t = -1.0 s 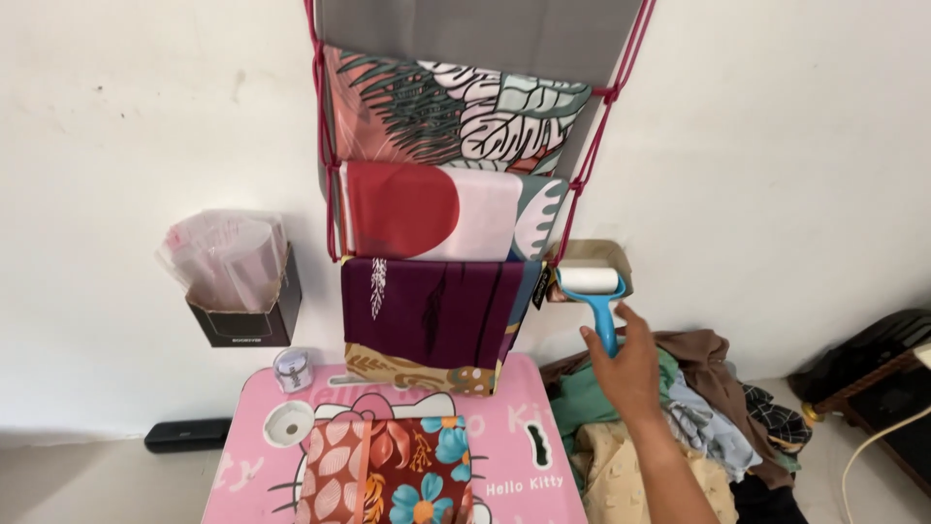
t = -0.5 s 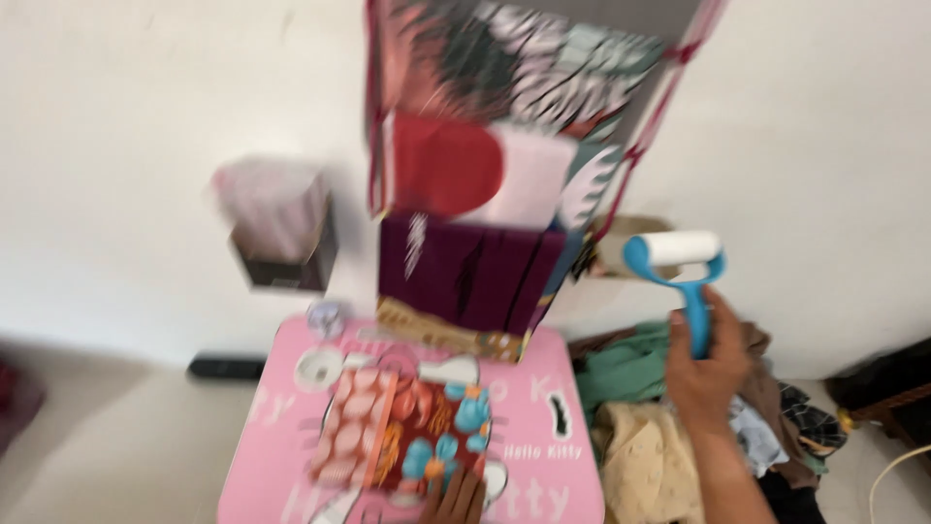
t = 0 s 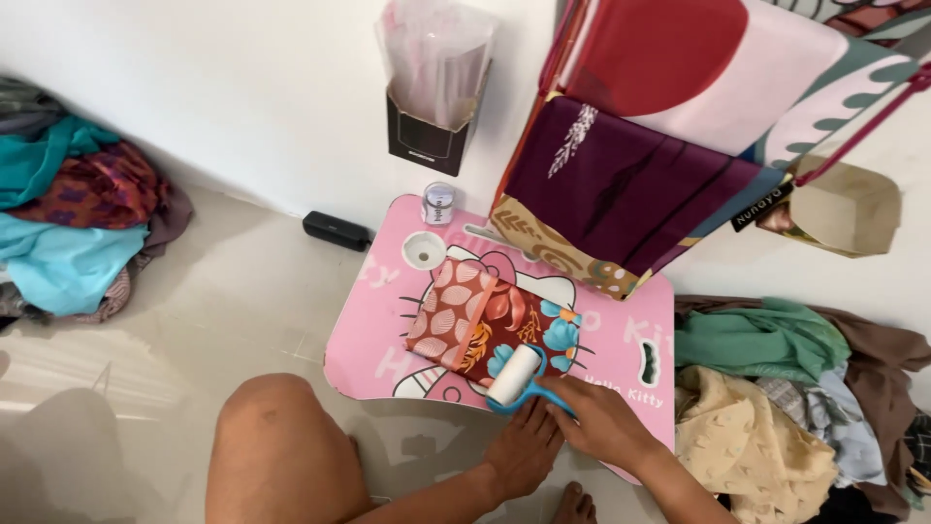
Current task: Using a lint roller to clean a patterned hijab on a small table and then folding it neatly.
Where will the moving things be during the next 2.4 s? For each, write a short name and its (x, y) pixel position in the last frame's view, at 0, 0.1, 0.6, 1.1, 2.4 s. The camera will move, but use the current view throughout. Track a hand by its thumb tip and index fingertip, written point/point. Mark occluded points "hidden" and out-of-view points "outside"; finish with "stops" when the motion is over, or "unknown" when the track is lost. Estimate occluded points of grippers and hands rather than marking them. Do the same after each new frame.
blue lint roller with white roll: (522, 383) (512, 374) (439, 324) (531, 333) (566, 355)
left hand: (550, 453)/(563, 417) (549, 454)/(561, 417) (556, 463)/(567, 420) (554, 457)/(556, 393) (543, 474)/(562, 442)
right hand: (554, 410)/(539, 382) (547, 403)/(527, 374) (472, 347)/(455, 321) (563, 356)/(547, 330) (605, 382)/(587, 356)

